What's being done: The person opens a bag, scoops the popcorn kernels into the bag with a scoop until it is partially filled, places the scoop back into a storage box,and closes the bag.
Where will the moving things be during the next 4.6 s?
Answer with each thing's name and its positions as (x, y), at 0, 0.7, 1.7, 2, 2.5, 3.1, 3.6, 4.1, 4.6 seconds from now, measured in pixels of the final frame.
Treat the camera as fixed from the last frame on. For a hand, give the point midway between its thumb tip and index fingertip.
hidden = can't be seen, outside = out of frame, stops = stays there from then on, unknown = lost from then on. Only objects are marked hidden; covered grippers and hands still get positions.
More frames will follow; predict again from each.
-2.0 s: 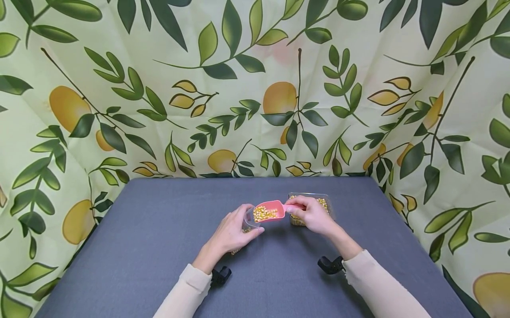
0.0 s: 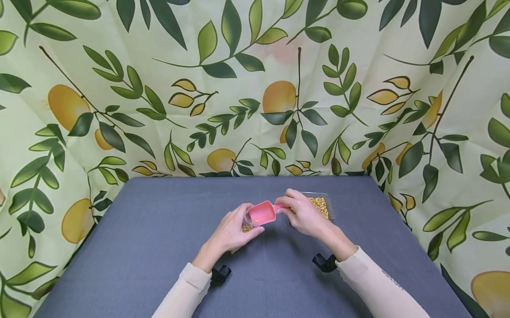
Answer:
pink plastic scoop: (268, 212) (276, 209) (294, 206) (302, 205) (316, 204) (328, 203) (331, 203) (330, 202) (324, 205)
right hand: (278, 212) (288, 209) (308, 206) (315, 206) (330, 205) (341, 202) (344, 202) (342, 201) (334, 203)

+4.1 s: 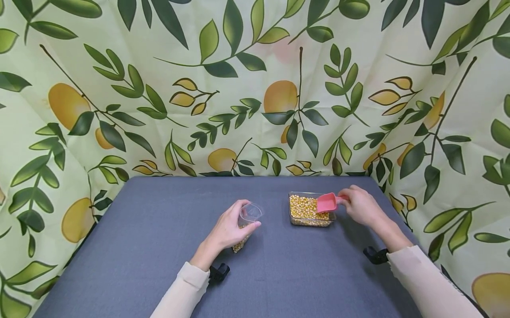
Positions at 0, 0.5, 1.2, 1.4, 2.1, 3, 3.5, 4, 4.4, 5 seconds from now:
pink plastic scoop: (331, 202) (325, 205) (321, 208) (320, 209) (320, 208) (321, 204) (318, 201) (313, 202) (304, 203) (292, 204)
right hand: (343, 201) (335, 204) (330, 208) (330, 209) (330, 208) (334, 207) (333, 203) (326, 204) (317, 204) (305, 204)

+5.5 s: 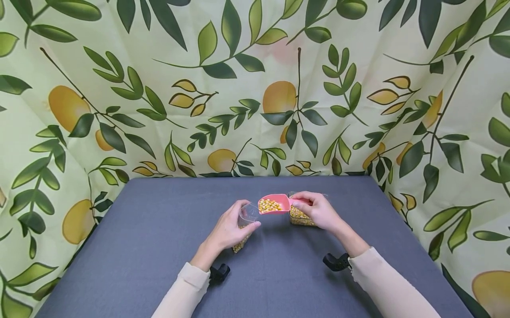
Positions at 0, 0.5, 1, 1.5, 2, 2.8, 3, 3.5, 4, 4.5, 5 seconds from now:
pink plastic scoop: (281, 204) (275, 205) (271, 206) (268, 206) (267, 207) (266, 207) (267, 206) (277, 204) (291, 203) (304, 203) (312, 204)
right hand: (294, 203) (286, 205) (283, 206) (280, 206) (277, 206) (275, 207) (277, 206) (290, 204) (304, 203) (316, 203) (325, 204)

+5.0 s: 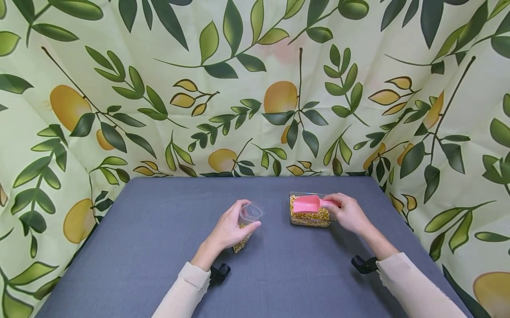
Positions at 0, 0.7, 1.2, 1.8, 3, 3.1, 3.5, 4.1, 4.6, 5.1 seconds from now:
pink plastic scoop: (313, 204) (323, 208) (327, 207) (323, 209) (319, 210) (319, 210) (321, 207) (319, 203) (313, 201) (303, 200)
right hand: (326, 204) (336, 208) (340, 207) (334, 208) (330, 210) (330, 210) (333, 209) (334, 205) (326, 201) (316, 201)

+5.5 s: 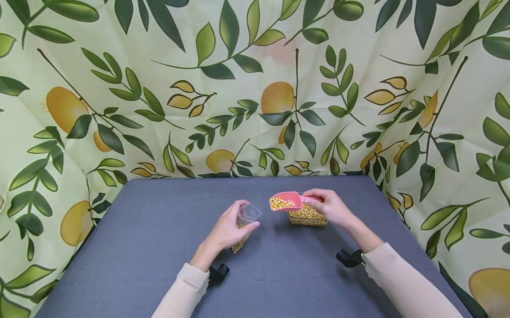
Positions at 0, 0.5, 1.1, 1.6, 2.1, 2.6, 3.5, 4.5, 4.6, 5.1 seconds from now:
pink plastic scoop: (293, 201) (284, 203) (275, 204) (270, 205) (267, 205) (266, 206) (267, 206) (293, 201) (295, 201) (307, 202)
right hand: (306, 201) (297, 203) (287, 204) (282, 204) (278, 205) (275, 205) (277, 206) (305, 203) (307, 203) (320, 204)

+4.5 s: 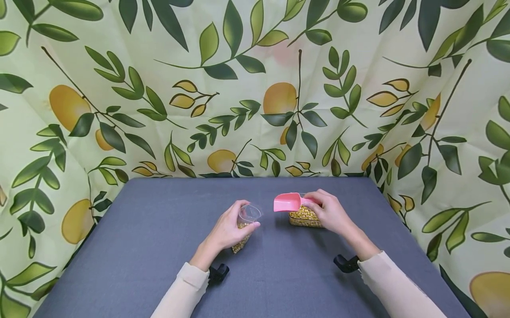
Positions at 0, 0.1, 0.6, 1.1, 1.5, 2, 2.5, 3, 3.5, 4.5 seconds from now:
pink plastic scoop: (294, 202) (297, 202) (309, 203) (320, 209) stops
right hand: (306, 204) (309, 204) (321, 205) (334, 210) (334, 212) (338, 214) (337, 209) (309, 216) (281, 224) (256, 222)

